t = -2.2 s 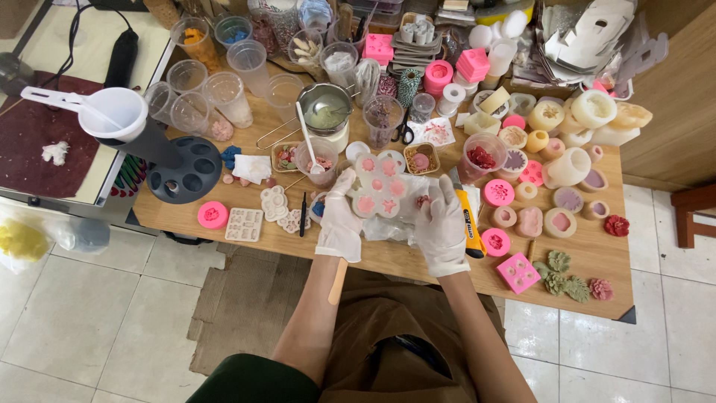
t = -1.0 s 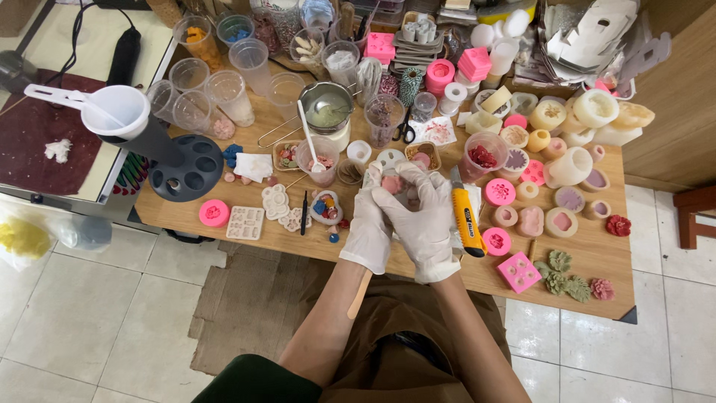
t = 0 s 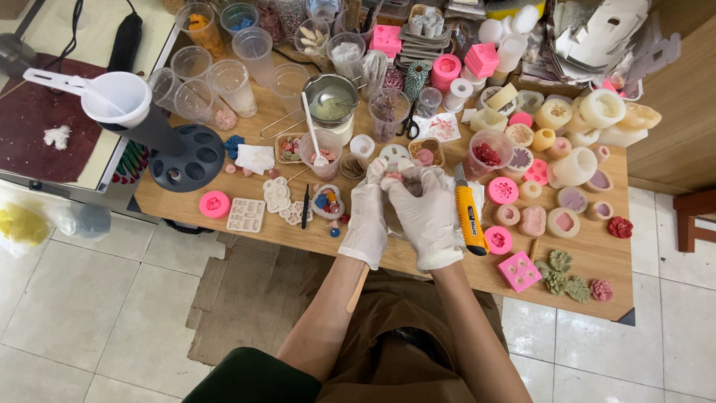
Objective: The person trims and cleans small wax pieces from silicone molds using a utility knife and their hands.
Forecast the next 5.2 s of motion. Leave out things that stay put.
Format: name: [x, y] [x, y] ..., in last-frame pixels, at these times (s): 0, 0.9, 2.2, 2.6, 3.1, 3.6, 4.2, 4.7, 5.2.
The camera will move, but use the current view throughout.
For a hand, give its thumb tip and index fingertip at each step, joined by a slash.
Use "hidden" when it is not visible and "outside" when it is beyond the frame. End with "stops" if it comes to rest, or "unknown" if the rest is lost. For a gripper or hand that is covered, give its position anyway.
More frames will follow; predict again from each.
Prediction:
translucent flower-shaped silicone mold: [394, 196] [389, 200] [364, 184] [387, 186] [389, 202] [394, 207] [393, 209] [400, 206] [364, 189]
pink wax flower: [393, 177] [394, 176] [425, 195] hidden hidden hidden hidden hidden [428, 196]
pink wax flower: hidden hidden [366, 159] [385, 160] [401, 173] [407, 177] [401, 181] [415, 172] [445, 206]
pink wax flower: hidden hidden [385, 174] [410, 169] hidden hidden hidden hidden [375, 167]
pink wax flower: hidden hidden [385, 196] [412, 200] hidden hidden hidden hidden [388, 187]
pink wax flower: hidden hidden [364, 207] [391, 213] hidden hidden hidden [412, 231] [377, 209]
small round pink wax flower: hidden hidden [363, 184] [387, 186] hidden hidden hidden [405, 208] [361, 188]
left hand: [378, 160]/[396, 165] [368, 158]/[383, 161] [322, 151]/[339, 153] [349, 152]/[370, 150] [386, 167]/[395, 164] [386, 170]/[396, 173] [390, 169]/[403, 177] [385, 167]/[390, 160] [332, 156]/[352, 155]
right hand: [387, 182]/[401, 177] [385, 181]/[393, 171] [425, 180]/[424, 174] [403, 174]/[398, 168] [397, 183]/[406, 163] [394, 188]/[405, 163] [395, 188]/[400, 169] [425, 167]/[414, 167] [450, 196]/[455, 202]

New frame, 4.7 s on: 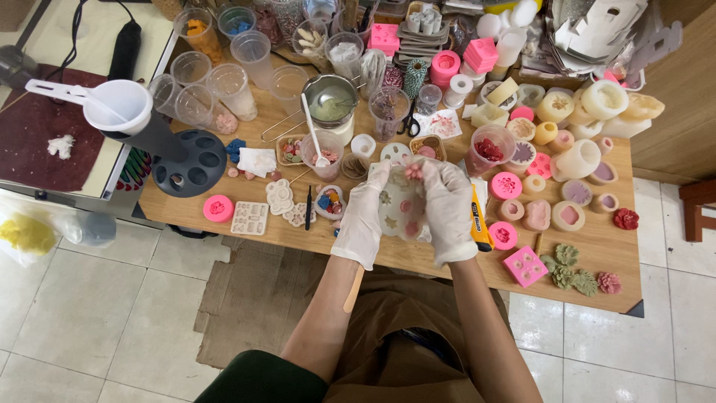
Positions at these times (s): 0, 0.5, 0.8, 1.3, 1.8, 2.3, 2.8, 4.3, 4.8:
translucent flower-shaped silicone mold: [401, 204] [364, 188] [367, 189] [415, 206] [401, 208] [397, 207] [364, 182] [392, 213] [398, 217]
pink wax flower: [414, 170] [445, 203] stops
pink wax flower: hidden [375, 165] [379, 167] [416, 177] [411, 179] [411, 176] [460, 162] hidden hidden
pink wax flower: hidden [388, 185] [392, 186] hidden hidden hidden hidden [397, 181] [407, 183]
pink wax flower: [413, 228] [378, 208] [382, 210] [445, 222] [424, 203] [405, 186] [389, 172] hidden hidden
small round pink wax flower: [405, 206] [360, 188] [365, 189] [417, 208] [397, 199] [379, 190] [363, 182] hidden hidden
left hand: [384, 166]/[389, 158] [331, 156]/[351, 154] [333, 158]/[353, 159] [367, 150]/[403, 161] [399, 163]/[415, 167] [381, 160]/[400, 164] [325, 155]/[351, 161] [379, 161]/[395, 158] [392, 165]/[401, 169]
right hand: [424, 164]/[413, 164] [451, 192]/[456, 199] [457, 179]/[462, 182] [434, 176]/[425, 160] [403, 187]/[413, 166] [399, 184]/[409, 167] [461, 152]/[457, 149] [384, 193]/[403, 169] [392, 193]/[410, 180]

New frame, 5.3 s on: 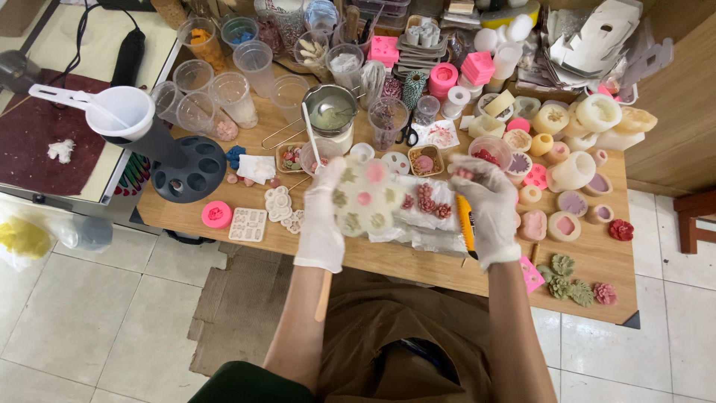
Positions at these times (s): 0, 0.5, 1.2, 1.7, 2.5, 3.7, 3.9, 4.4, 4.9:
translucent flower-shaped silicone mold: [366, 198] [352, 194] [403, 212] [396, 225] [401, 220] [400, 223] [401, 223] [378, 202] [361, 199]
pink wax flower: [463, 174] [440, 183] hidden hidden hidden hidden hidden [442, 188] [442, 188]
pink wax flower: [375, 172] [359, 168] [404, 181] [412, 191] [405, 183] [417, 190] [420, 187] [472, 176] [406, 178]
small round pink wax flower: [364, 198] [350, 194] [403, 212] hidden hidden hidden hidden [377, 201] [360, 199]
left hand: [344, 162]/[353, 162] [320, 163]/[327, 157] [386, 177]/[400, 176] [390, 180]/[400, 181] [393, 173]/[400, 172] [404, 176]/[411, 183] [404, 178]/[410, 185] [354, 167]/[369, 171] [332, 165]/[340, 164]
right hand: [456, 177]/[462, 156] [440, 191]/[438, 172] [406, 198]/[418, 154] [394, 207]/[417, 178] [394, 201]/[418, 165] [405, 201]/[423, 168] [408, 198]/[426, 169] [466, 177]/[469, 162] [403, 171]/[405, 170]

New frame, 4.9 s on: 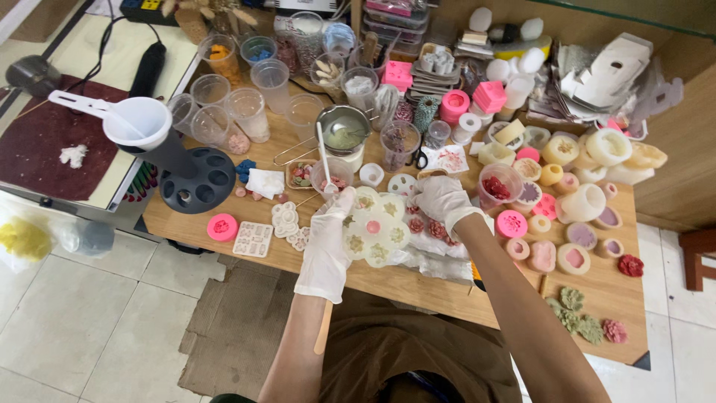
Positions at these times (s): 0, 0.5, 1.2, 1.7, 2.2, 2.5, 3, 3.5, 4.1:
translucent flower-shaped silicone mold: [374, 226] [389, 231] [393, 243] [344, 226] [262, 226] [289, 216] [395, 227] [401, 235] [385, 224]
small round pink wax flower: [373, 226] [389, 231] [399, 243] [343, 226] [261, 225] [288, 216] [395, 227] [413, 236] [485, 214]
left hand: [347, 192]/[354, 191] [365, 194]/[371, 194] [390, 207]/[392, 210] [317, 191]/[327, 191] [216, 207]/[232, 200] [247, 203]/[263, 192] [385, 220]/[390, 209] [392, 222]/[396, 209] [371, 213]/[376, 203]
right hand: [414, 199]/[415, 198] [436, 185]/[434, 181] [401, 220]/[399, 222] [449, 216]/[454, 219] [348, 175]/[352, 172] [352, 183]/[352, 175] [412, 221]/[432, 191] [402, 252]/[411, 229] [482, 219]/[484, 215]

